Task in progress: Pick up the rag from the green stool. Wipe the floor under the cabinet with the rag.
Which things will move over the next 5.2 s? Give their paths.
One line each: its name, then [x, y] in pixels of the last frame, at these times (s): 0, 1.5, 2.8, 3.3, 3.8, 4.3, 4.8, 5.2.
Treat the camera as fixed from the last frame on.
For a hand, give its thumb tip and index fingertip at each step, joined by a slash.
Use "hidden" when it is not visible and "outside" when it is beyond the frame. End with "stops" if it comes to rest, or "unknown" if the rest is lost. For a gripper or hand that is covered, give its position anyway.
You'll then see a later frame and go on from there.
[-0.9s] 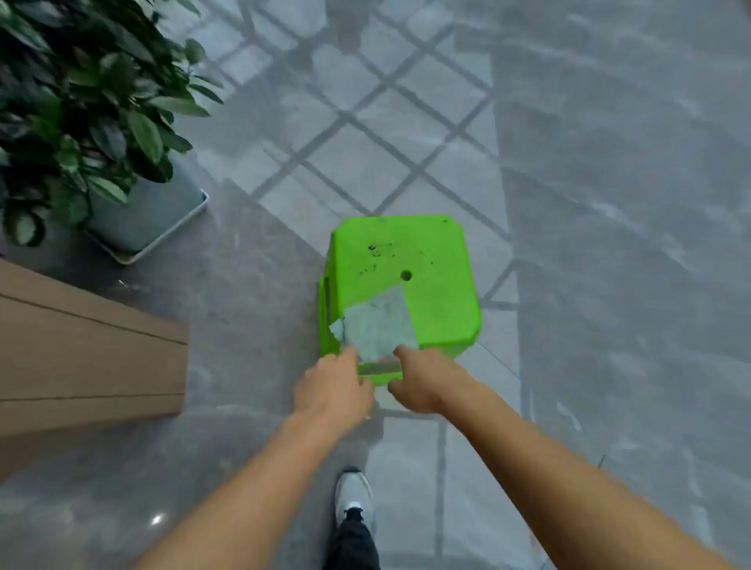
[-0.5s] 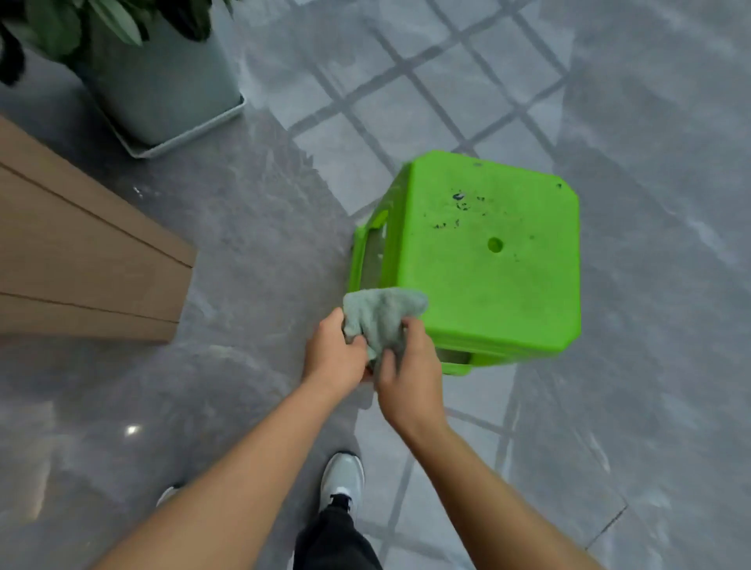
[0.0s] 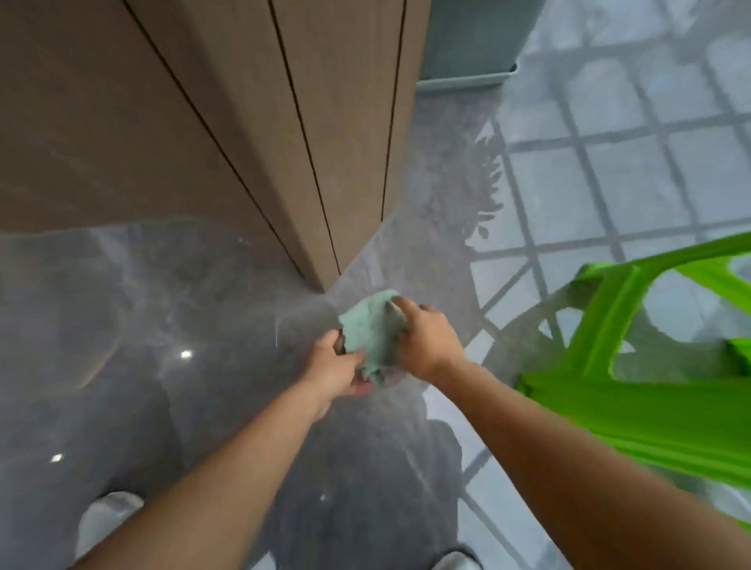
light green rag: [373, 331] [345, 298] [238, 288] [230, 279] [409, 241] [329, 325] [318, 320] [408, 225]
left hand: [363, 358]/[363, 346] [323, 394]/[263, 340] stops
right hand: [399, 342]/[392, 305] [334, 336]/[347, 292] [248, 307]/[243, 273] [236, 294]/[230, 261] [408, 257]/[407, 231] [345, 334]/[331, 310] [298, 367]/[302, 325] [389, 251]/[402, 226]

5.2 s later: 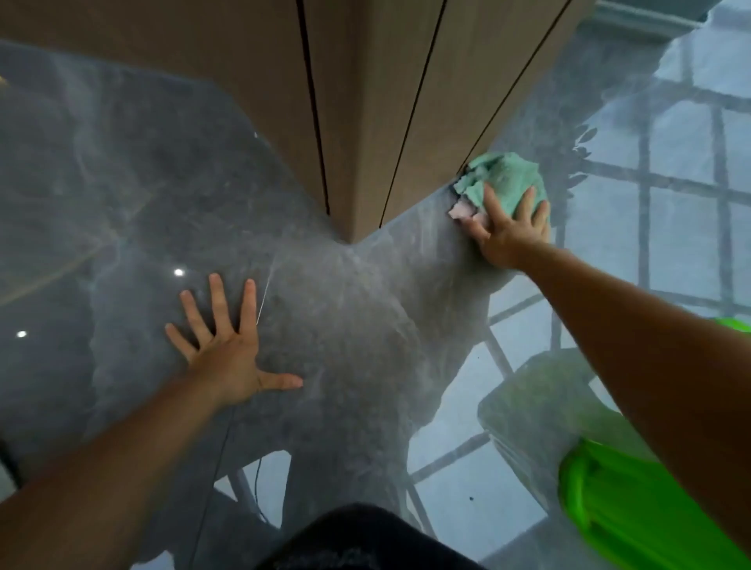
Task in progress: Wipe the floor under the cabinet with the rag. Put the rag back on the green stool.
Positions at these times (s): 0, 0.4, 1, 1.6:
light green rag: [501, 186] [348, 285] [295, 322] [577, 358]
left hand: [311, 384]/[252, 282] [318, 385]/[254, 277] [311, 384]/[257, 281] [457, 362]/[556, 304]
right hand: [461, 215]/[486, 188] [328, 369]/[321, 311] [304, 387]/[294, 339] [585, 372]/[618, 357]

